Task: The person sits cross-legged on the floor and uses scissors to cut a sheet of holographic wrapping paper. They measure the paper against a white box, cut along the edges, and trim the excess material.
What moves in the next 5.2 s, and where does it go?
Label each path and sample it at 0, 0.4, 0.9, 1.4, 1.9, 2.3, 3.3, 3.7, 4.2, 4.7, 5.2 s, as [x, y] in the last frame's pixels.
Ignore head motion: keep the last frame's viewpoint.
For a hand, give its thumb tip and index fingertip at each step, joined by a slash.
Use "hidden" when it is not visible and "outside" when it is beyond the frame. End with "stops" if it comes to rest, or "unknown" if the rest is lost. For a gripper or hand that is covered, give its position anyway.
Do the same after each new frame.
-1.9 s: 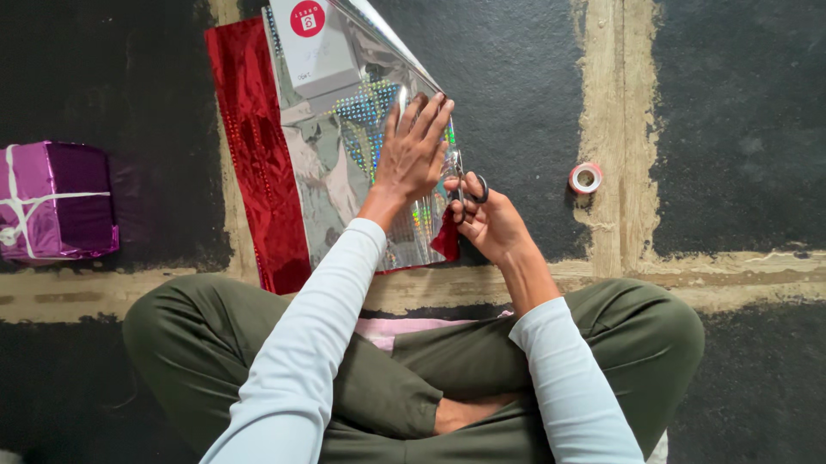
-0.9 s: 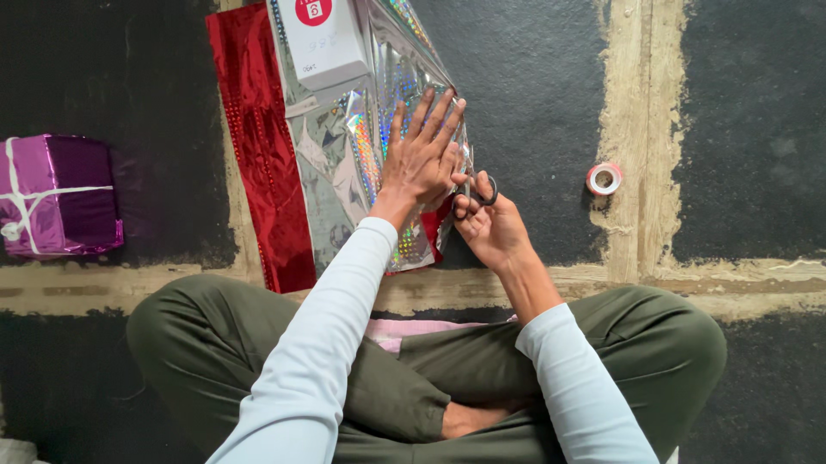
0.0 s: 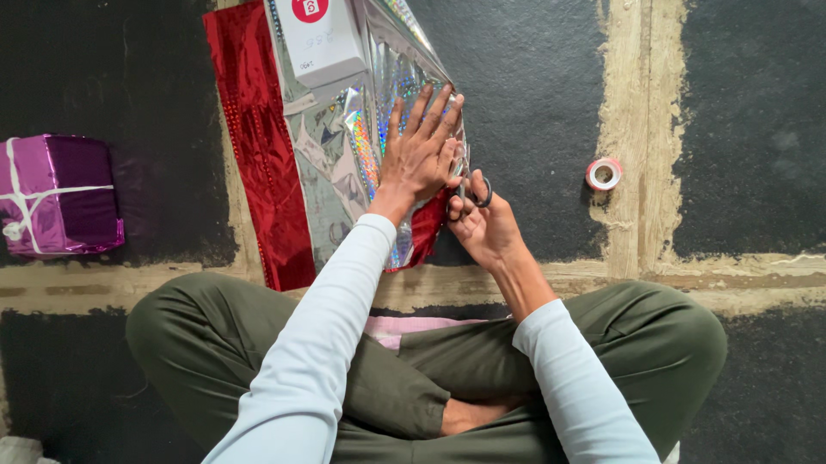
black-handled scissors: [465, 184] [464, 183] [462, 187] [463, 183] [467, 182] [463, 182] [468, 186] [468, 192] [467, 177] [466, 174] [475, 163]
right hand: [478, 174]/[457, 182] [479, 172]/[458, 181] [473, 173]/[458, 184] [477, 167]/[457, 180] [480, 166]/[458, 180] [477, 171]/[457, 182] [481, 175]/[462, 184] [478, 179]/[457, 190] [477, 163]/[456, 175] [475, 161]/[455, 172] [487, 156]/[467, 158]

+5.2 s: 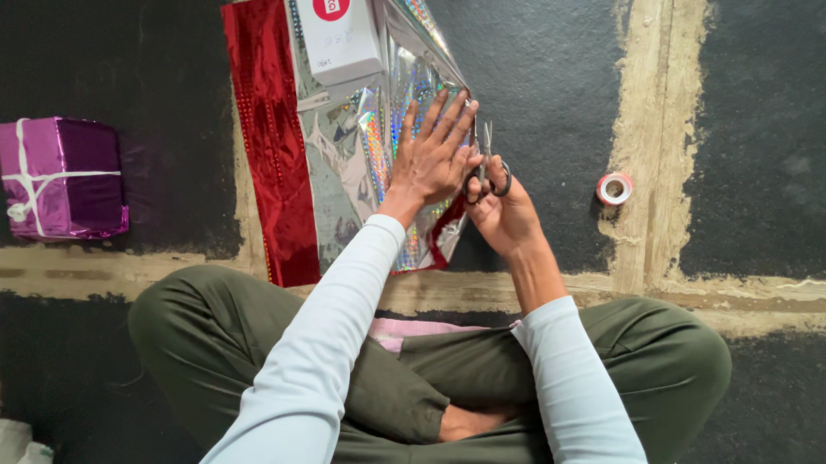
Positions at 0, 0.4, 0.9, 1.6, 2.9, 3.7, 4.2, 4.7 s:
black-handled scissors: [487, 166] [486, 173] [500, 174] [493, 171] [492, 121] [523, 119] [488, 90] [506, 87]
left hand: [465, 150]/[471, 102] [461, 147]/[470, 99] [461, 145]/[469, 98] [464, 145]/[468, 98] [466, 146]/[468, 95] [471, 149]/[466, 91] [471, 129]/[470, 84] [464, 132]/[472, 79]
right hand: [499, 159]/[478, 161] [490, 168]/[484, 171] [512, 195]/[507, 172] [503, 186]/[502, 164] [496, 138]/[497, 111] [519, 128]/[525, 107] [491, 108]/[497, 84] [506, 102]/[514, 80]

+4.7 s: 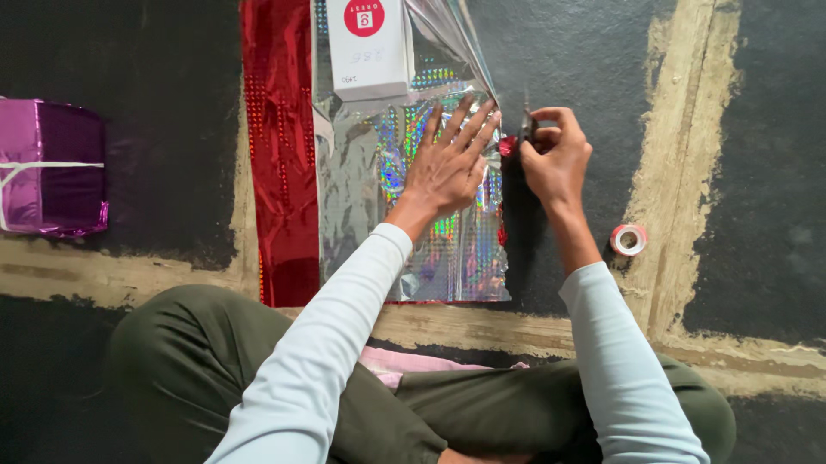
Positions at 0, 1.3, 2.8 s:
black-handled scissors: [528, 122] [532, 183] [522, 162]
small red foil scrap: [507, 146] [569, 161] [569, 161]
left hand: [481, 162]/[495, 111] [466, 155]/[490, 102] [479, 157]/[493, 106]
right hand: [526, 137]/[537, 117] [544, 199]/[543, 177] [531, 186]/[534, 158]

